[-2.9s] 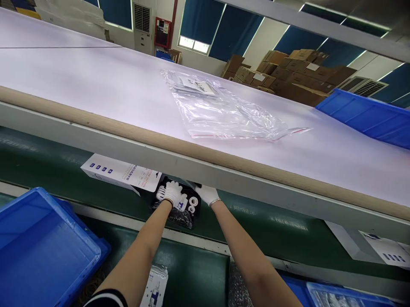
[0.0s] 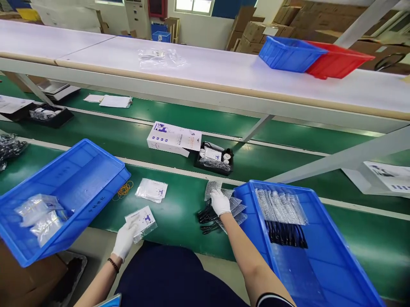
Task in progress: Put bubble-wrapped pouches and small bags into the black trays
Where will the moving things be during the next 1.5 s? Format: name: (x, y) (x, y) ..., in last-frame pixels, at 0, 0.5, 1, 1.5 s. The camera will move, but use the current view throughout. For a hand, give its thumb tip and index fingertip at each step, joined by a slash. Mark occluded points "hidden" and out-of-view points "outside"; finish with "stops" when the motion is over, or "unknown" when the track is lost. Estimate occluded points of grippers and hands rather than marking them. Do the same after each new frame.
small clear bag with white and purple card: (142, 222) (158, 212) (177, 200) hidden
bubble-wrapped pouch with black cable: (213, 191) (181, 213) (187, 208) (178, 207)
right hand: (214, 197)/(210, 195) (190, 203)/(186, 201) (191, 213)/(194, 205) (190, 215)/(193, 199)

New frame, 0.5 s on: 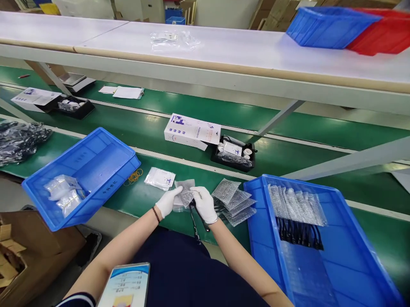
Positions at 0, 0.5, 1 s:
small clear bag with white and purple card: (164, 197) (183, 186) hidden
right hand: (196, 190)/(192, 188) (196, 198)/(199, 191) (195, 201)/(199, 187)

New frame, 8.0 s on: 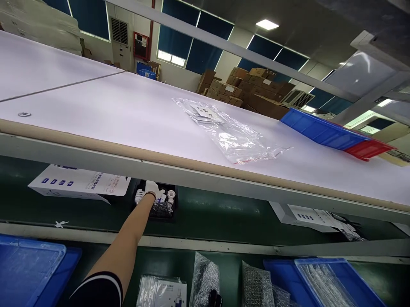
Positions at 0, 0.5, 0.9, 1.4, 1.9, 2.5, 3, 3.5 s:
small clear bag with white and purple card: (160, 199) (168, 202) (176, 205) (193, 209) stops
bubble-wrapped pouch with black cable: hidden (196, 207) (187, 199) (177, 191) (200, 190) stops
bubble-wrapped pouch with black cable: (258, 286) (258, 286) (258, 286) (258, 286) (258, 286) (258, 286) (253, 290) outside
left hand: (169, 188)/(162, 186) (176, 194)/(169, 192) (183, 199)/(179, 197) (159, 233)/(162, 225) outside outside outside unknown

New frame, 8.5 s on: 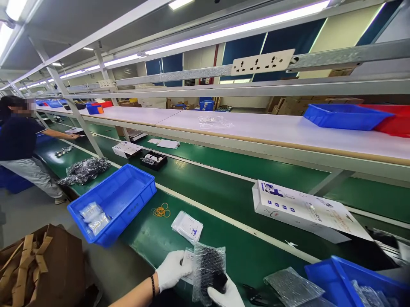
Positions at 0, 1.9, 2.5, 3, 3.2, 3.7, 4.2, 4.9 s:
small clear bag with white and purple card: (189, 264) hidden (181, 180) (199, 190) (204, 193) (210, 198) (219, 195) (219, 195)
bubble-wrapped pouch with black cable: (209, 272) (203, 187) (190, 186) (221, 193) (227, 186) (209, 185) (213, 187) (225, 187)
right hand: (207, 285)/(208, 270) (189, 175)/(193, 175) (185, 176)/(186, 175) (208, 177)/(211, 181) (210, 175)/(215, 177) (205, 176)/(204, 174) (206, 183)/(213, 178) (197, 233)/(203, 237)

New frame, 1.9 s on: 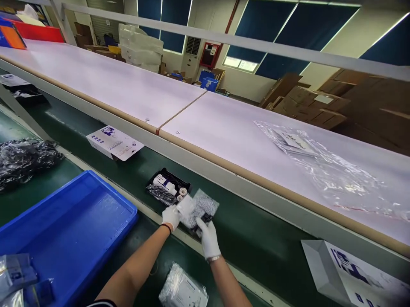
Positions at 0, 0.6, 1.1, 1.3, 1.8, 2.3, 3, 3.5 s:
small clear bag with white and purple card: hidden (174, 193) (193, 206) (199, 209) (206, 218) (218, 216) stops
bubble-wrapped pouch with black cable: (202, 211) (184, 201) (223, 217) (231, 208) (206, 199) (209, 200) (225, 203) (225, 203)
small clear bag with white and purple card: (186, 290) (186, 290) (186, 290) (186, 290) (186, 290) (186, 290) (187, 297) outside
right hand: (197, 217)/(200, 209) (184, 203)/(185, 198) (222, 216)/(222, 215) (225, 211)/(228, 209) (213, 203)/(210, 196) (210, 209)/(218, 200) outside outside

